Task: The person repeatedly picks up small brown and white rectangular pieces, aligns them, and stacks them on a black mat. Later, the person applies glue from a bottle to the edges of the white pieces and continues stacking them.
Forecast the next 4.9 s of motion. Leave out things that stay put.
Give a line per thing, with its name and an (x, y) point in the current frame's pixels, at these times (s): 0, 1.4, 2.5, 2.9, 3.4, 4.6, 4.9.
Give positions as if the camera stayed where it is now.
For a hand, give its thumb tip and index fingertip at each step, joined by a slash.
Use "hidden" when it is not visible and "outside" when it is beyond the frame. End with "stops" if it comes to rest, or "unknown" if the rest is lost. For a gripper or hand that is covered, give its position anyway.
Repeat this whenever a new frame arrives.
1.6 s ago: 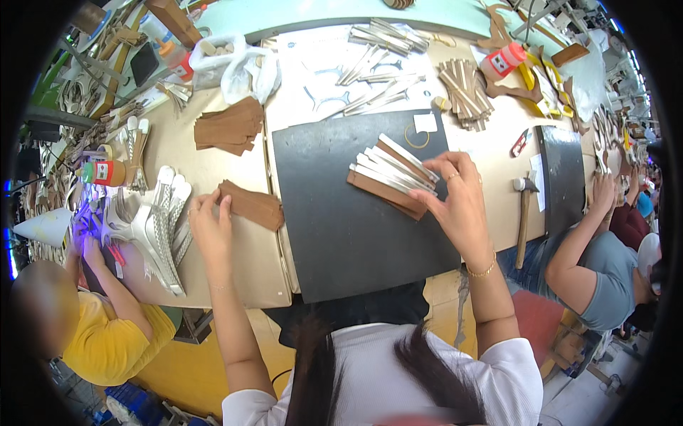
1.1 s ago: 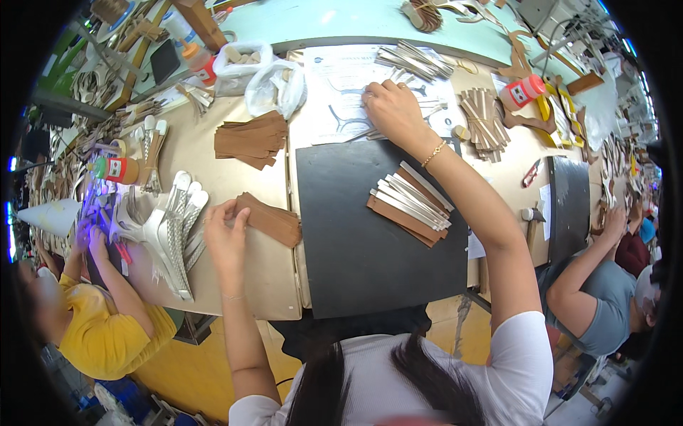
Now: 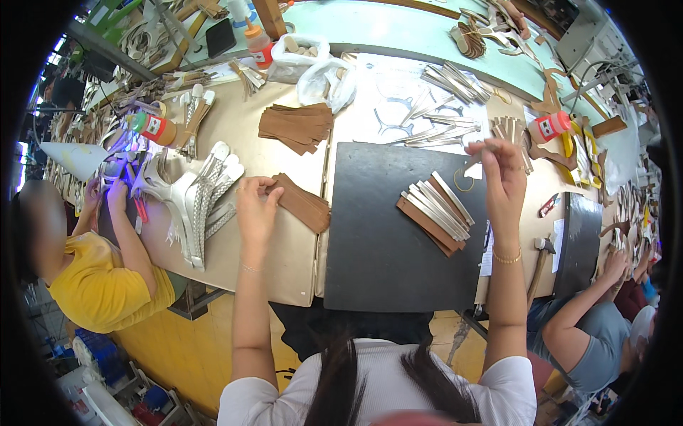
brown leather piece: (300, 202) (422, 317) (377, 272) (378, 270) (378, 270) (389, 276) (389, 277)
thin silvery-white strip: (473, 161) (464, 242) (378, 263) (378, 260) (382, 261) (392, 268) (390, 268)
left hand: (278, 189)/(270, 183) (393, 293)/(384, 287) (380, 308)/(381, 277) (379, 305)/(382, 276) (378, 304)/(379, 276) (381, 317)/(398, 273) (379, 315)/(395, 271)
right hand: (486, 152)/(484, 141) (468, 254)/(466, 235) (384, 263)/(387, 265) (382, 260)/(387, 261) (387, 266)/(391, 264) (416, 288)/(417, 283) (423, 306)/(420, 287)

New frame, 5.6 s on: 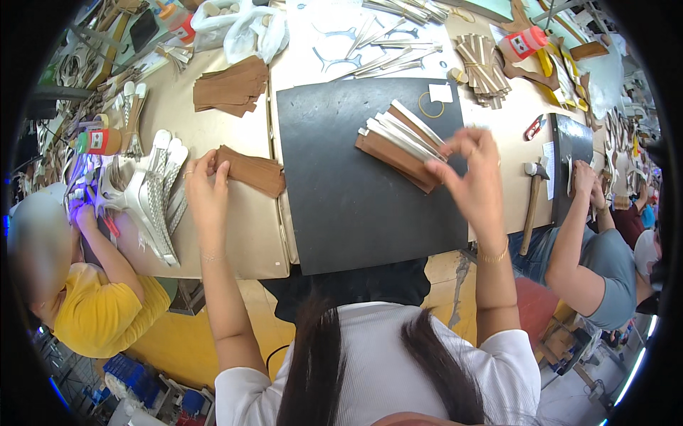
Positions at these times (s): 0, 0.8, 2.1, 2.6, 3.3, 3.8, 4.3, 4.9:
brown leather piece: (251, 171) (251, 170) (283, 207) (371, 237) (348, 225) (347, 226) (346, 226) (356, 233)
thin silvery-white strip: hidden (335, 26) (391, 211) (419, 188) (342, 215) (342, 215) (345, 217) (358, 222)
left hand: (225, 161)/(216, 151) (240, 171)/(236, 166) (302, 231)/(295, 228) (344, 233)/(332, 230) (344, 255)/(340, 226) (343, 257)/(338, 229) (342, 256)/(340, 229) (351, 260)/(347, 216)
right hand: (430, 161)/(443, 152) (343, 7)/outside (383, 199)/(377, 193) (421, 200)/(416, 188) (345, 214)/(350, 216) (344, 214)/(350, 216) (349, 219)/(354, 217) (389, 232)/(391, 231)

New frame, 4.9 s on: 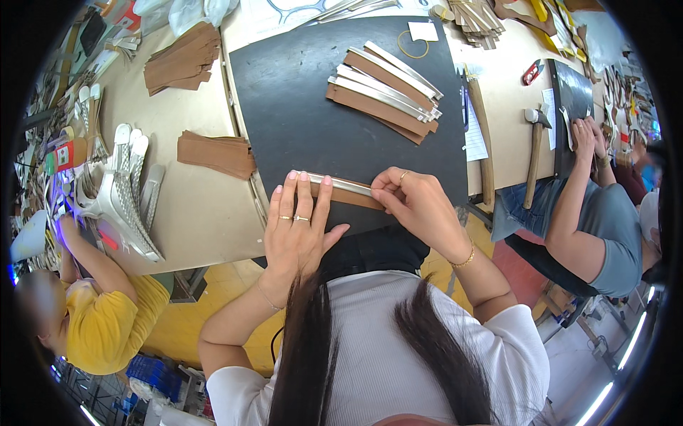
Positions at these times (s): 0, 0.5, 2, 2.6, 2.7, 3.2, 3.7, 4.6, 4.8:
brown leather piece: (341, 196) (336, 194) (363, 123) (383, 94) stops
thin silvery-white strip: (341, 183) (338, 183) (371, 106) (390, 84) stops
brown leather piece: (216, 153) (216, 153) (216, 153) (216, 153) (216, 153) (233, 168) (210, 149) (358, 191) (348, 184)
thin silvery-white strip: hidden hidden hidden hidden hidden outside (426, 64) (432, 151) (360, 165)
left hand: (340, 225)/(328, 178) (352, 237)/(351, 184) (193, 153)/(183, 153) (193, 149)/(185, 154) (193, 150)/(186, 155) (214, 166)/(203, 169) (184, 148)/(176, 150) (329, 181)/(326, 168) (321, 194)/(313, 175)
right hand: (378, 191)/(381, 190) (376, 190)/(380, 188) (395, 141)/(402, 130) outside outside outside (430, 35)/(411, 12) (420, 140)/(415, 126) (373, 171)/(365, 161)

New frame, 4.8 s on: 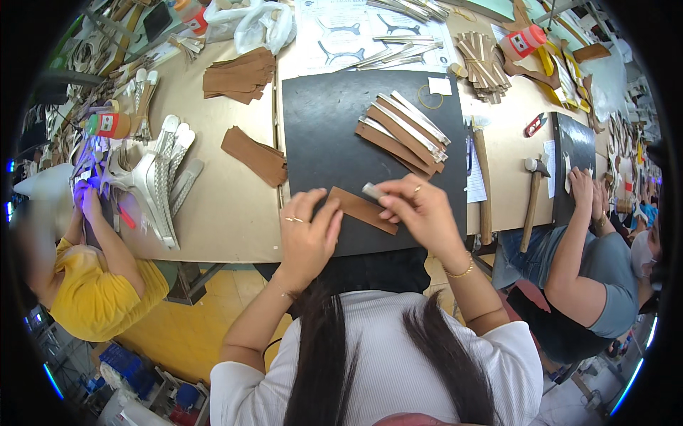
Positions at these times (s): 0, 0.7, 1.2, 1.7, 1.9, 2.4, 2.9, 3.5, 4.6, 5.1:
brown leather piece: (363, 210) (356, 213) (355, 213) (361, 218) (360, 219) (362, 221) (357, 219) (359, 220) (393, 153) (395, 152)
thin silvery-white strip: (376, 193) (350, 199) (350, 201) (362, 206) (361, 208) (359, 206) (359, 207) (358, 207) (397, 143) (387, 138)
left hand: (338, 216)/(334, 197) (341, 234)/(340, 205) (340, 235)/(340, 205) (342, 236)/(346, 204) (345, 237)/(349, 199) (354, 248)/(362, 207) (359, 258)/(372, 211) (353, 256)/(358, 209) (222, 158)/(208, 148) (226, 158)/(213, 154)
right hand: (386, 199)/(380, 190) (353, 198)/(359, 199) (352, 197)/(359, 199) (392, 221)/(396, 220) (394, 223)/(398, 222) (392, 220)/(396, 220) (394, 220)/(400, 219) (391, 249)/(392, 214) (425, 170)/(431, 160) (394, 53)/(395, 48)

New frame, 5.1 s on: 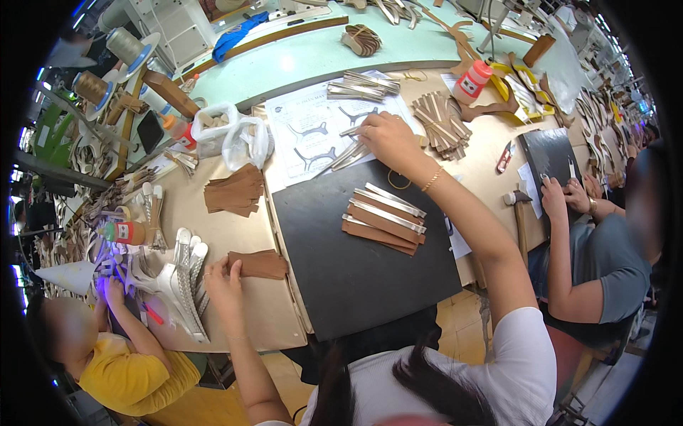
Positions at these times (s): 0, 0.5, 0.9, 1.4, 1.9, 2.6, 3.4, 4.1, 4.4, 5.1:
brown leather piece: (257, 264) (257, 264) (256, 264) (253, 260) (262, 263) (369, 316) (347, 285) (351, 284) (350, 283) (357, 285)
thin silvery-white strip: (353, 131) (336, 112) (352, 113) (420, 408) (464, 305) (457, 260) (343, 278) (345, 274) (344, 274) (359, 277)
left hand: (239, 262)/(225, 258) (240, 264)/(228, 262) (237, 260)/(225, 256) (230, 256)/(220, 255) (242, 256)/(236, 257) (347, 318)/(329, 306) (356, 309)/(341, 286) (356, 307)/(341, 282) stops
right hand: (361, 141)/(361, 135) (336, 114)/(334, 111) (351, 133)/(342, 121) (421, 411)/(394, 366) (455, 329)/(465, 306) (475, 240)/(475, 225) (347, 278)/(352, 278) (345, 273)/(353, 274) (345, 273)/(354, 274) (391, 279)/(395, 280)

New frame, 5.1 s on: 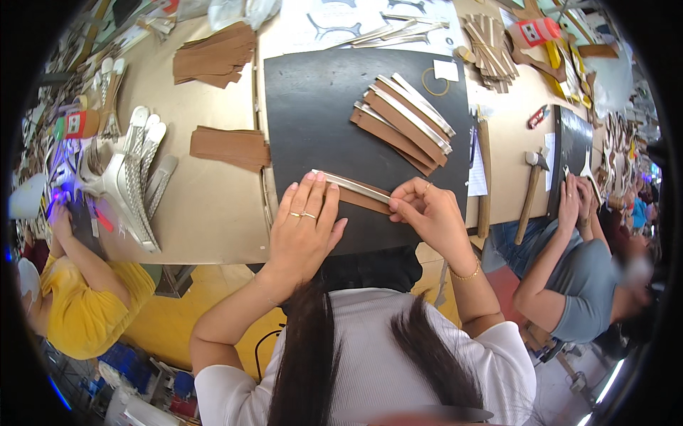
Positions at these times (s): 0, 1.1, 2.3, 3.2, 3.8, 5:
brown leather piece: (353, 197) (351, 196) (401, 137) stops
thin silvery-white strip: (353, 186) (351, 184) (407, 124) stops
brown leather piece: (229, 147) (229, 147) (229, 147) (232, 147) (232, 147) (410, 239)
thin silvery-white strip: hidden hidden hidden outside (465, 81) (483, 159)
left hand: (339, 221)/(332, 183) (363, 243)/(370, 188) (204, 142)/(192, 140) (211, 142)/(198, 144) (206, 143)/(199, 129) (369, 257)/(362, 252)
right hand: (392, 199)/(395, 201) (392, 211)/(387, 197) (419, 52)/(422, 44) outside (475, 77)/(476, 66) (481, 156)/(480, 134)

